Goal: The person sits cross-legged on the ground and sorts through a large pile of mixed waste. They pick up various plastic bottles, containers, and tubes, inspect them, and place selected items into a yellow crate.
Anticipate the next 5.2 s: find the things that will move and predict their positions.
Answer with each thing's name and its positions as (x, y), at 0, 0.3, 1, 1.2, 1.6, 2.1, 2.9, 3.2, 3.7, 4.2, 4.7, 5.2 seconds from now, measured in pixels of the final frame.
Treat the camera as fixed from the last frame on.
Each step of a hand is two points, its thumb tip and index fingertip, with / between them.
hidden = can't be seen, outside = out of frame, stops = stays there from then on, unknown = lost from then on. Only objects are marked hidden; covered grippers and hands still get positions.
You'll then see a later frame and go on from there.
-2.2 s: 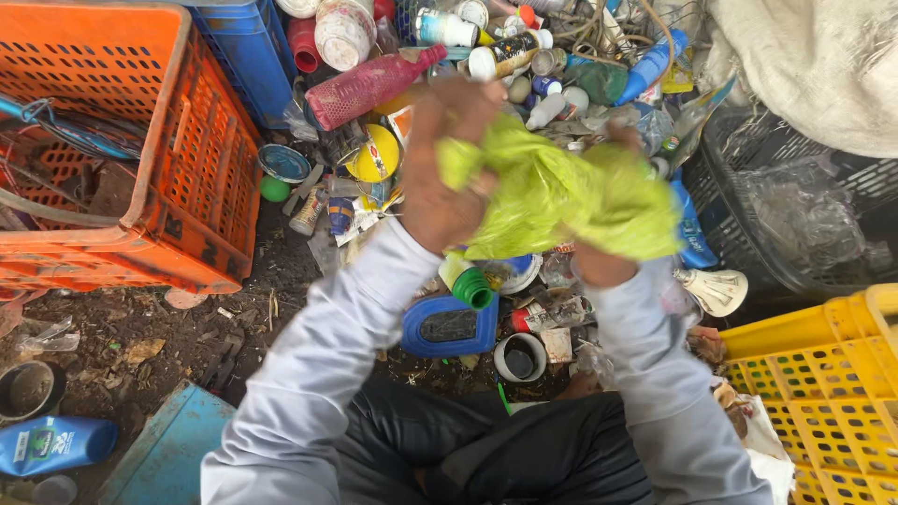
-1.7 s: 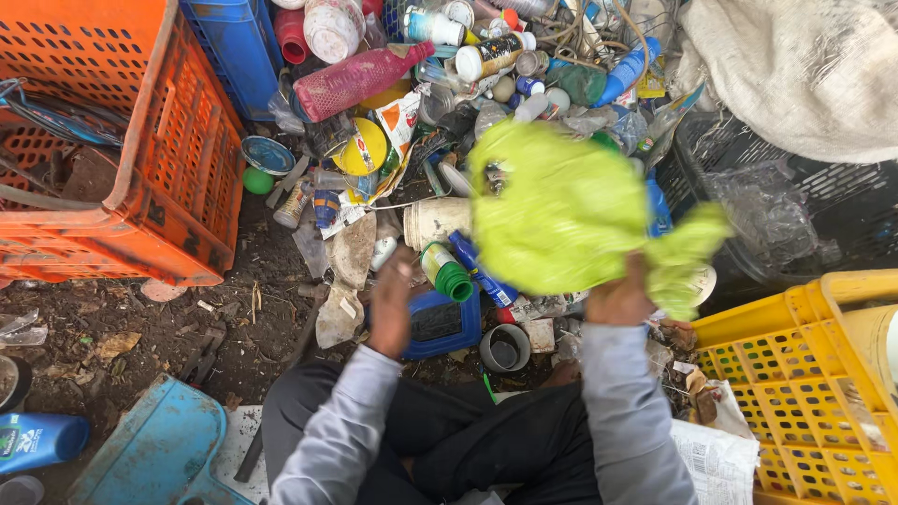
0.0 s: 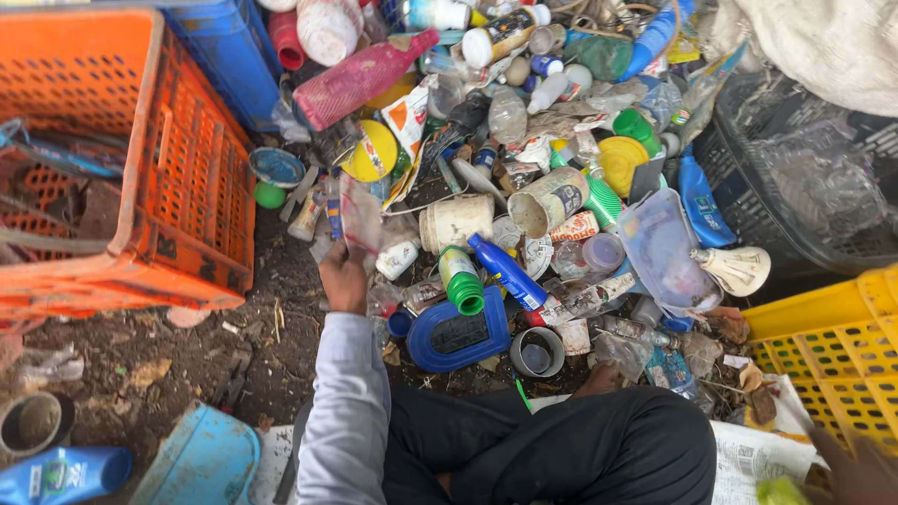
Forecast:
flat pinkish plastic piece: (359, 213) (451, 284) hidden hidden hidden hidden hidden hidden hidden hidden hidden hidden
green bottle with pale label: (460, 279) (460, 279) (442, 277) (424, 282) (435, 322) (457, 286) (481, 298) (478, 311) (468, 323) hidden hidden hidden
blue lid with dark centre: (457, 332) (457, 332) (457, 332) (457, 332) (457, 332) (457, 332) (457, 332) (457, 332) (457, 332) (466, 337) (394, 272) (862, 253)
slim dark blue bottle: (507, 272) (507, 272) (507, 272) (507, 272) (507, 272) (507, 272) (507, 272) (507, 272) (507, 272) (507, 272) (499, 262) (808, 328)
left hand: (360, 249)/(364, 245) (440, 297)/(449, 280) (441, 285)/(449, 261) (413, 279)/(417, 258) (427, 302)/(432, 288) (474, 319)/(447, 266) (487, 328)/(468, 278) (484, 336)/(456, 278) (470, 350)/(442, 293) (463, 321)/(455, 294) (379, 284)/(369, 280) (407, 278)/(409, 277)

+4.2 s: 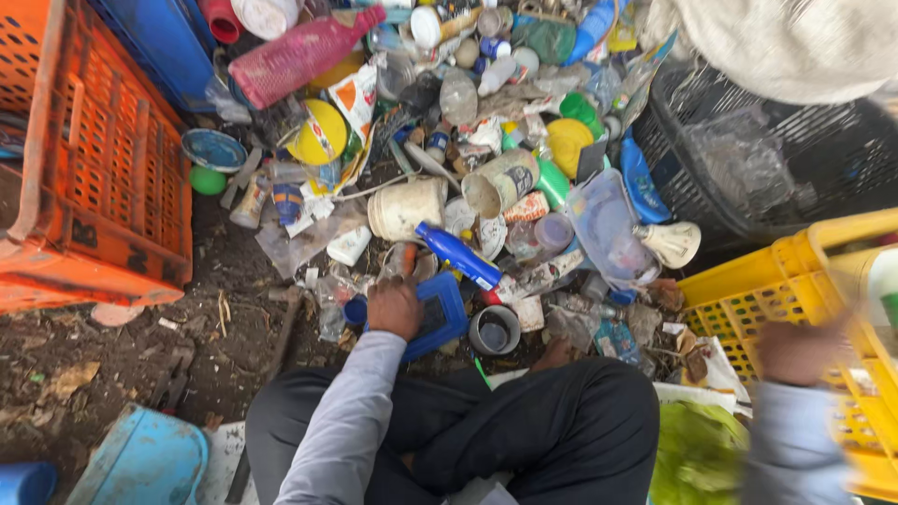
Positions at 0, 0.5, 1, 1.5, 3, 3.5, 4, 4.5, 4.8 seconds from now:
blue lid with dark centre: (425, 316) (349, 253) (773, 206) hidden outside hidden hidden hidden hidden
slim dark blue bottle: (459, 255) (455, 241) (734, 284) (871, 317) (871, 317) (871, 317) (871, 317) hidden hidden
cream container with dark label: (501, 182) (501, 182) (501, 182) (501, 182) (607, 275) (527, 232) hidden hidden hidden
white wide-mouth jar: (407, 209) (407, 209) (407, 209) (411, 213) (392, 223) (360, 226) (407, 232) (452, 254) (439, 264)
small brown bottle with red-white label: hidden hidden hidden hidden (378, 232) (351, 235) (404, 242) (434, 258) (431, 262)
left hand: (424, 305)/(414, 279) (335, 272)/(324, 269) (364, 265)/(366, 264) (388, 240)/(382, 230) (386, 258)/(390, 240) (363, 262)/(364, 244) (403, 279)/(413, 259) (423, 284)/(428, 267) (433, 294)/(425, 263)
right hand: (698, 355)/(725, 332) (471, 270)/(475, 240) (674, 274)/(706, 249) (686, 287)/(709, 264) (632, 262)/(642, 241) (541, 209)/(516, 193) (823, 324)/(869, 309) (451, 293)/(460, 230) (463, 306)/(436, 256)

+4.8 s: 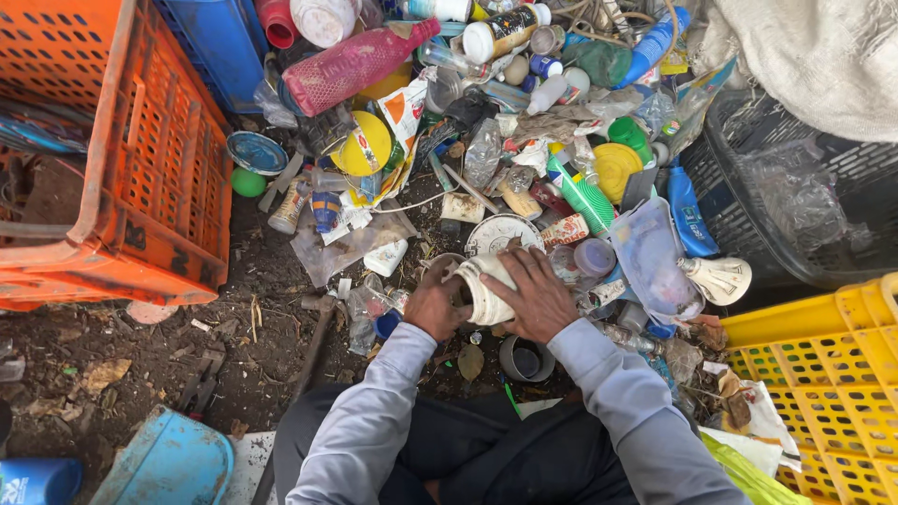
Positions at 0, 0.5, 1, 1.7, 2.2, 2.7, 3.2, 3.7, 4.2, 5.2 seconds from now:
white wide-mouth jar: (490, 288) (494, 282) (493, 282) (497, 283) (500, 279) (517, 253) (511, 288) (504, 288) (503, 288) (476, 287)
small brown bottle with red-white label: (475, 280) (468, 286) hidden hidden hidden (474, 258) (475, 281) (444, 280) (429, 272) (418, 268)
left hand: (471, 311)/(465, 278) (468, 285)/(464, 272) (474, 288)/(468, 262) (471, 291)/(469, 271) (440, 273)/(437, 269) (411, 261)/(410, 256) (426, 274)/(424, 267) (438, 271)/(431, 261) (424, 267)/(398, 256) (424, 269)/(402, 256)
right hand: (502, 327)/(482, 274) (504, 319)/(495, 259) (502, 319)/(487, 255) (508, 322)/(481, 259) (520, 315)/(484, 252) (509, 250)/(489, 218) (518, 326)/(505, 257) (504, 335)/(496, 259) (510, 329)/(501, 255) (472, 330)/(498, 245)

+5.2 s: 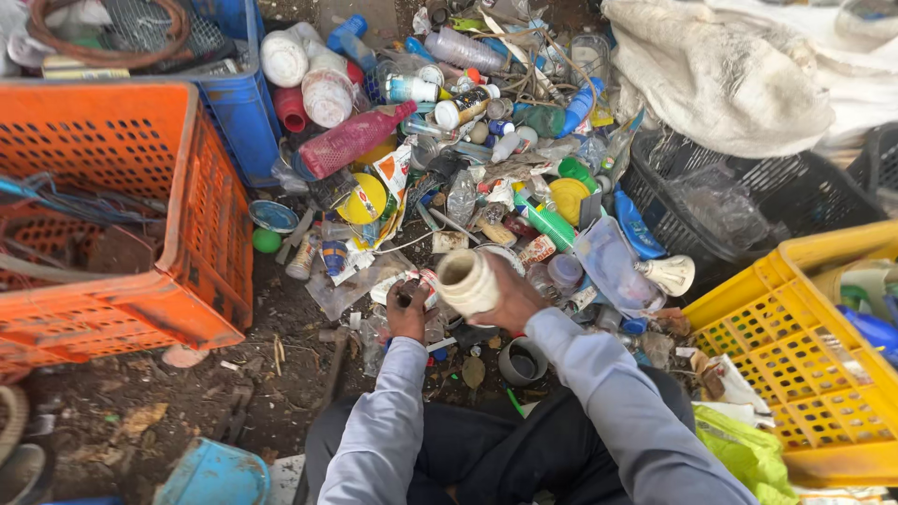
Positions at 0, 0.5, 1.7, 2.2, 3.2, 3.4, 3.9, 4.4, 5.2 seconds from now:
white wide-mouth jar: (469, 282) (471, 291) (463, 275) (465, 275) (480, 261) (473, 264) (471, 265) (470, 264) (465, 255)
right hand: (471, 324)/(482, 250) (468, 333)/(481, 266) (459, 314)/(482, 253) (461, 313)/(482, 253) (474, 288)/(497, 274) (472, 299)/(492, 282) (474, 297)/(491, 280) (474, 295)/(485, 273) (471, 292)/(481, 250)

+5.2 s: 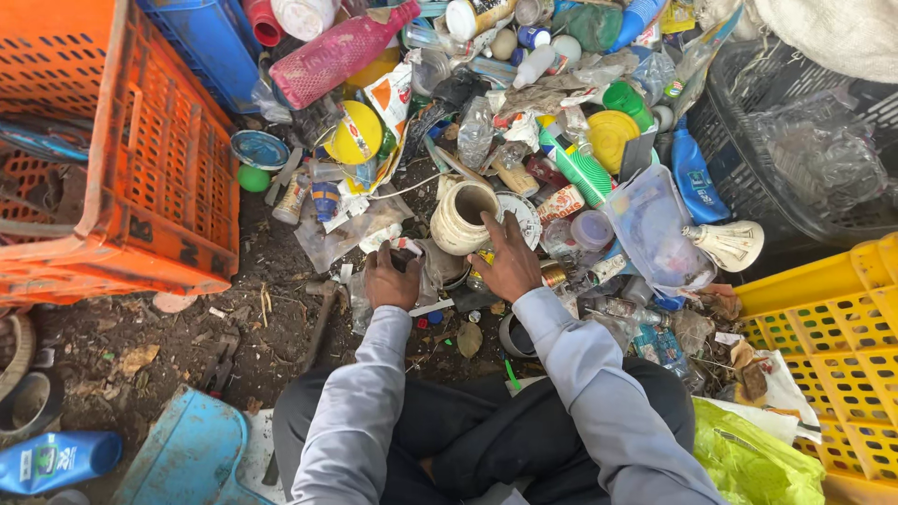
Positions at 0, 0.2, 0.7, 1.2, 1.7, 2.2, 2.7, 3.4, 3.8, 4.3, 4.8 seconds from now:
white wide-mouth jar: (463, 217) (462, 214) (472, 217) (596, 220) outside outside outside stops
small brown bottle with red-white label: (401, 257) (403, 257) (402, 243) (407, 249) (434, 252) (435, 257) (436, 252) (399, 234) (378, 243) (416, 228) (416, 228)
round white lid: (516, 220) (516, 220) (516, 220) (516, 220) (516, 220) (516, 220) (516, 220) (491, 228) (719, 311) hidden hidden
clear plastic box: (657, 231) (657, 231) (657, 231) (657, 231) (657, 231) (657, 231) (657, 231) (657, 231) (657, 231) (657, 231) (631, 222)
left hand: (417, 261)/(384, 241) (417, 264)/(386, 243) (410, 251)/(372, 235) (407, 275)/(399, 250) (420, 257)/(410, 252) (425, 260)/(413, 251) (428, 262)/(406, 245) (402, 246)/(373, 237) (396, 263)/(377, 249) (552, 322)/(542, 287) (429, 268)/(423, 256)
right hand: (469, 258)/(486, 210) (468, 256)/(488, 204) (476, 254)/(495, 234) (594, 272)/(629, 250) outside outside (873, 343)/outside (514, 264)/(510, 259) (715, 372)/(749, 378) (825, 501)/(853, 473) (568, 282)/(585, 251)

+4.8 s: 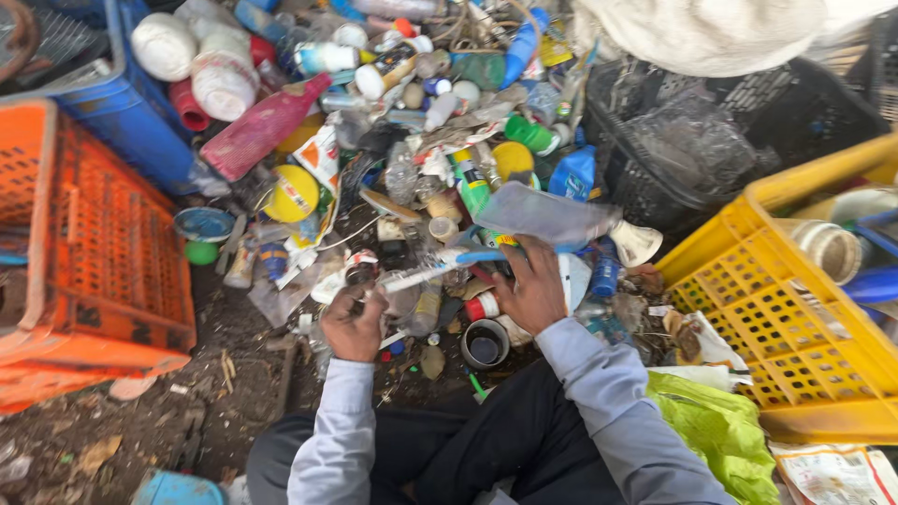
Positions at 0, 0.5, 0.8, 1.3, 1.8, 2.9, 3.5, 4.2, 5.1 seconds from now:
blue racket frame with white handle: (456, 261) (428, 248) (438, 254) (561, 153) (428, 239) (440, 218) outside outside outside
clear plastic box: (547, 215) (549, 194) (548, 194) (564, 189) stops
pale blue plastic disc: (572, 281) (572, 281) (572, 281) (572, 281) (572, 281) (572, 281) (572, 281) (572, 281) (434, 286)
left hand: (376, 290)/(370, 281) (293, 298)/(311, 301) (336, 316)/(351, 314) (362, 305)/(311, 306) (377, 306)/(397, 316) (374, 303)/(384, 309) (398, 302)/(395, 303) (404, 299)/(400, 301) (417, 300)/(417, 289)
right hand: (499, 273)/(505, 242) (500, 267)/(516, 229) (505, 270)/(506, 255) (635, 220)/(643, 210) (479, 270)/(481, 282) (512, 263)/(503, 278) outside (761, 282)/(763, 271) (483, 277)/(485, 266)

